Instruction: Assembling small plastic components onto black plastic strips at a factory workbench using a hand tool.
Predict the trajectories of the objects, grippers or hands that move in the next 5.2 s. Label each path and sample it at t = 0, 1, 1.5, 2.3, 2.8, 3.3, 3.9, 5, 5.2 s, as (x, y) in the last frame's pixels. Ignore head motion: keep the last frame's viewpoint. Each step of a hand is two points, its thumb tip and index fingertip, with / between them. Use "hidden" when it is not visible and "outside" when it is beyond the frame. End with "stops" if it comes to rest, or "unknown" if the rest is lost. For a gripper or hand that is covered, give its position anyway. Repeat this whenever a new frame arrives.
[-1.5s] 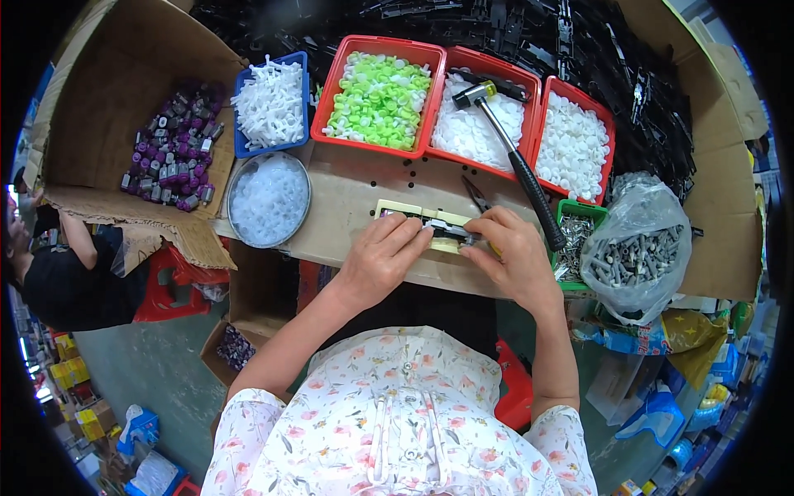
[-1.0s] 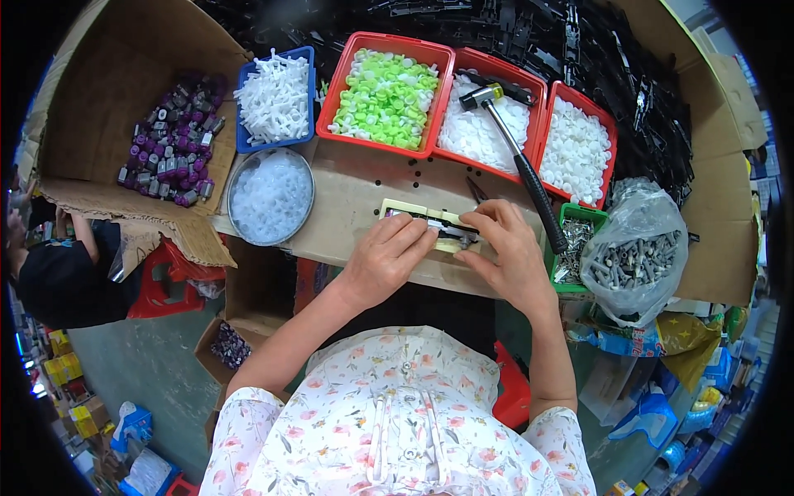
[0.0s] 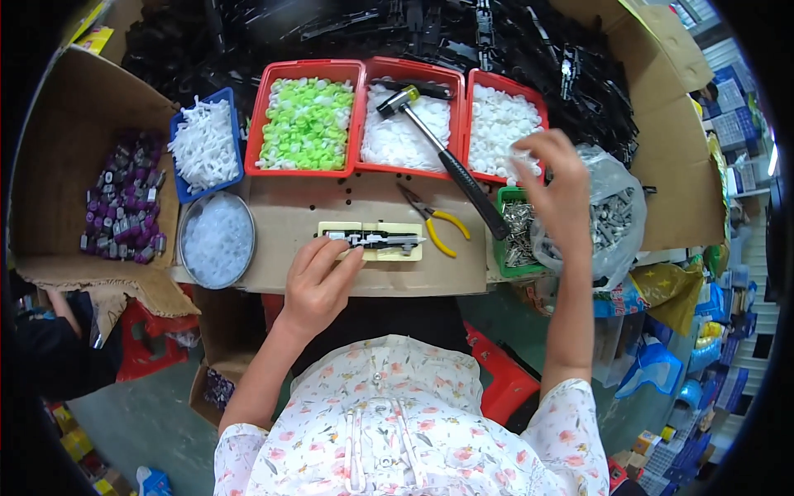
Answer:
hammer with yellow tip and black handle: (444, 154) (444, 154) (444, 154) (444, 154) (444, 154) (444, 154) (463, 152) (468, 269) (471, 268)
black plastic cover strip: hidden (513, 135) (374, 230) (369, 235) (371, 237) (385, 238) (388, 236) (380, 232) (374, 231)
left hand: (353, 265)/(359, 251) (401, 233)/(401, 208) (353, 245)/(354, 222) (310, 237)/(303, 215) (313, 242)/(304, 219) (372, 261)/(378, 241) (367, 256)/(379, 237) (374, 262)/(380, 243) (388, 269)/(390, 250)
right hand: (517, 162)/(521, 147) (506, 161)/(510, 148) (416, 248)/(413, 208) (392, 249)/(390, 227) (388, 250)/(389, 227) (393, 250)/(391, 224) (482, 185)/(488, 163) (482, 279)/(486, 278) (484, 279)/(486, 276)

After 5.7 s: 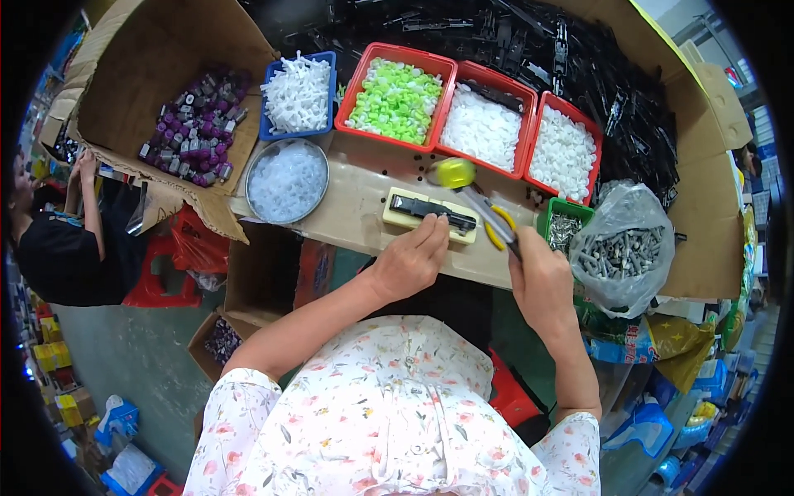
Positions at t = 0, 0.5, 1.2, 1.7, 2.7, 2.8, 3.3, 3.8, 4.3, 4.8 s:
hammer with yellow tip and black handle: (506, 236) (485, 248) (518, 261) (525, 278) (535, 176) (527, 153) (507, 156) stops
yellow-handled pliers: (489, 212) (489, 212) (489, 212) (489, 212) (489, 212) (489, 212) (488, 211) (501, 222) (507, 230) (499, 266)
black plastic strip with fitted components: (433, 215) (433, 215) (433, 215) (433, 215) (440, 218) (450, 220) (429, 173) (442, 187) (459, 207) (441, 237)
black plastic cover strip: (433, 211) (432, 215) (436, 211) (437, 215) (439, 216) (448, 218) (428, 176) (439, 190) (453, 212) (438, 243)
left hand: (437, 253)/(443, 232) (436, 255)/(443, 238) (415, 235)/(423, 217) (415, 233)/(424, 216) (424, 232)/(429, 214) (436, 229)/(442, 208) (420, 159)/(429, 151) (448, 175)/(450, 160) (468, 222)/(474, 201) (456, 251)/(462, 244)
right hand: (514, 253)/(518, 243) (505, 262)/(508, 255) (522, 281)/(528, 273) (529, 291)/(534, 285) (534, 191)/(545, 186) (526, 164)/(538, 156) (487, 238)/(499, 222) (503, 250)/(508, 244) (517, 257)/(509, 234) (512, 279)/(515, 275)

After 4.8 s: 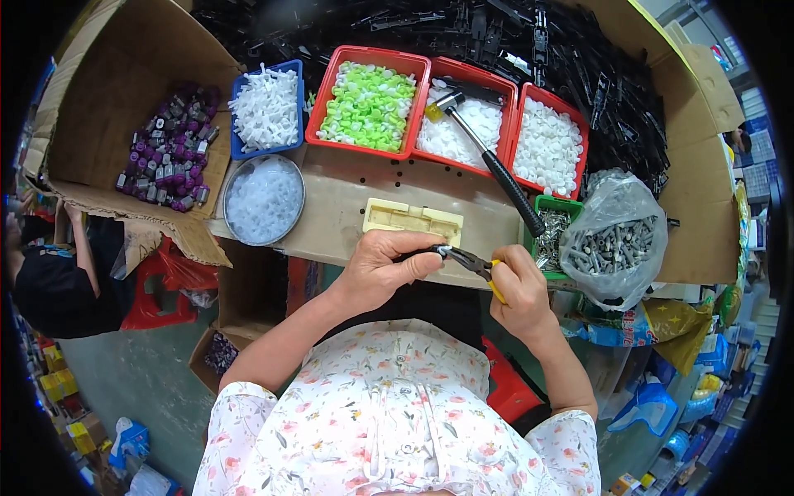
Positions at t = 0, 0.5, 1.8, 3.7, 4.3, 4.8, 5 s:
yellow-handled pliers: (485, 269) (458, 301) (466, 221) (449, 214) stops
black plastic strip with fitted components: (419, 253) (379, 318) (291, 8) hidden hidden hidden hidden
black plastic cover strip: (419, 253) (379, 318) (291, 7) hidden hidden hidden hidden
black plastic housing strip: hidden hidden hidden (400, 216) (371, 226) hidden hidden
left hand: (438, 260)/(444, 251) (397, 311)/(404, 325) (301, 19)/(289, 9) (391, 247)/(393, 230) (193, 163)/(159, 165) (154, 137)/(125, 167) (146, 153)/(133, 176)
right hand: (500, 280)/(502, 278) (473, 305)/(479, 304) (466, 250)/(473, 226) (439, 239)/(426, 230) (242, 167)/(240, 132) (209, 136)/(217, 138) (214, 135)/(221, 140)

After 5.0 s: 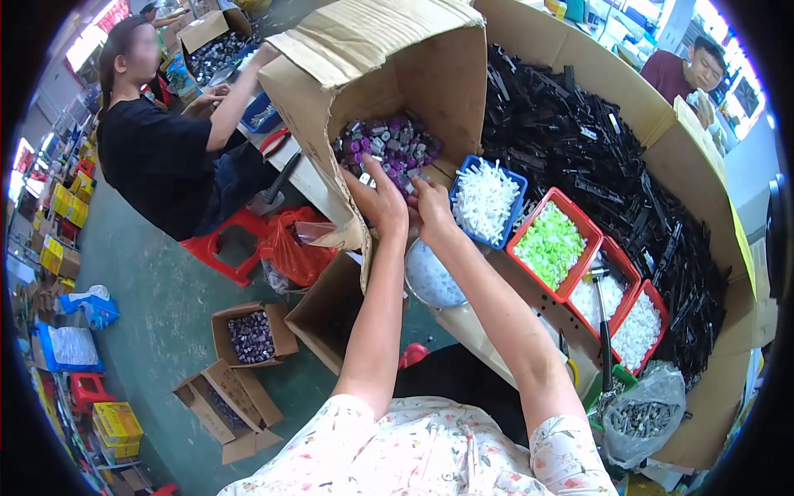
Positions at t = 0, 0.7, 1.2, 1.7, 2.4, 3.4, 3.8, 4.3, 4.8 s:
handful of purple and silver motors: (391, 155) (374, 174) (376, 184) (383, 189) (384, 189) (384, 191) (378, 179) (483, 255) (508, 289)
left hand: (366, 152)/(328, 155) (362, 198)/(410, 197) (369, 215)/(401, 203) (341, 196)/(380, 190) (342, 194)/(370, 170) (355, 194)/(379, 172) (341, 178)/(370, 149) (449, 224)/(488, 212) (484, 264)/(502, 266)
right hand: (412, 178)/(410, 184) (334, 145)/(358, 124) (332, 165)/(342, 125) (344, 171)/(349, 140) (353, 176)/(359, 151) (366, 192)/(373, 178) (366, 176)/(372, 154) (480, 251)/(495, 222) (516, 279)/(526, 265)

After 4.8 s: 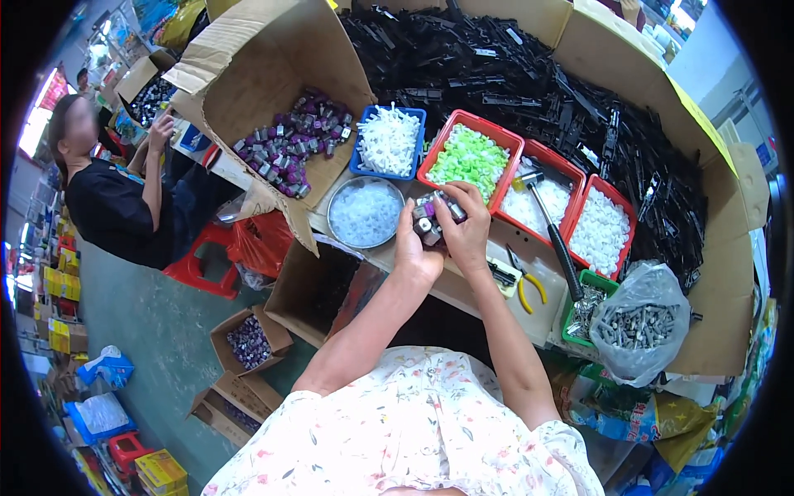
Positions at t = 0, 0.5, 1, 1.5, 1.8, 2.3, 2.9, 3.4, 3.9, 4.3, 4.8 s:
small purple and silver motor: hidden hidden hidden hidden hidden (478, 243) (475, 252) (466, 265) (458, 254) stops
left hand: (405, 198)/(427, 197) (414, 192)/(434, 186) (410, 226)/(417, 219) (432, 265)/(428, 229) (437, 255)/(436, 223) (457, 237)/(462, 215) (461, 246)/(474, 254) (460, 269)/(462, 256) (438, 268)/(436, 251) (445, 268)/(447, 255) (443, 272)/(458, 257)
right hand: (436, 202)/(443, 187) (427, 219)/(438, 189) (449, 227)/(462, 194) (470, 234)/(480, 215) (471, 240)/(481, 221) (472, 247)/(483, 235) (467, 268)/(473, 241) (470, 278)/(475, 252) (463, 266)/(470, 252) stops

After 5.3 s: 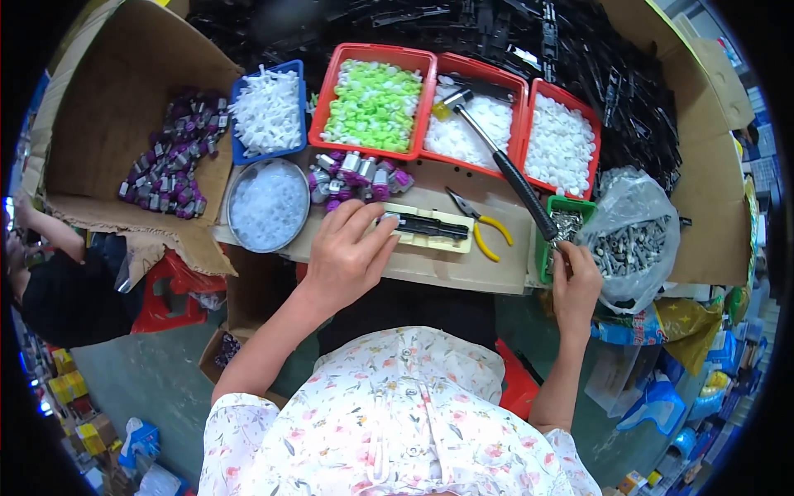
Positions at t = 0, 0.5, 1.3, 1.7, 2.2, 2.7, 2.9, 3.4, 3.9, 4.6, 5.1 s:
small green and white plastic gear: hidden hidden (417, 176) (412, 224) (425, 232) (420, 238) (414, 256) (407, 240) (411, 223) stops
small metal pin: hidden (553, 241) (458, 221) (420, 228) (429, 234) (422, 244) (417, 258) (414, 241) hidden hidden hidden
left hand: (389, 238)/(391, 221) (377, 114)/(379, 107) (413, 183)/(412, 167) (402, 230)/(401, 213) (419, 237)/(416, 229) (407, 243)/(411, 235) (414, 263)/(413, 234) (413, 260)/(408, 226) (404, 255)/(407, 232) (406, 250)/(407, 229) (405, 243)/(408, 227)
right hand: (559, 254)/(561, 246) (558, 247)/(561, 245) (470, 223)/(474, 218) (431, 237)/(430, 228) (437, 247)/(439, 235) (429, 246)/(434, 238) (427, 260)/(426, 250) (424, 244)/(421, 234) (421, 229)/(422, 218) (422, 225)/(418, 215) (428, 228)/(426, 219)

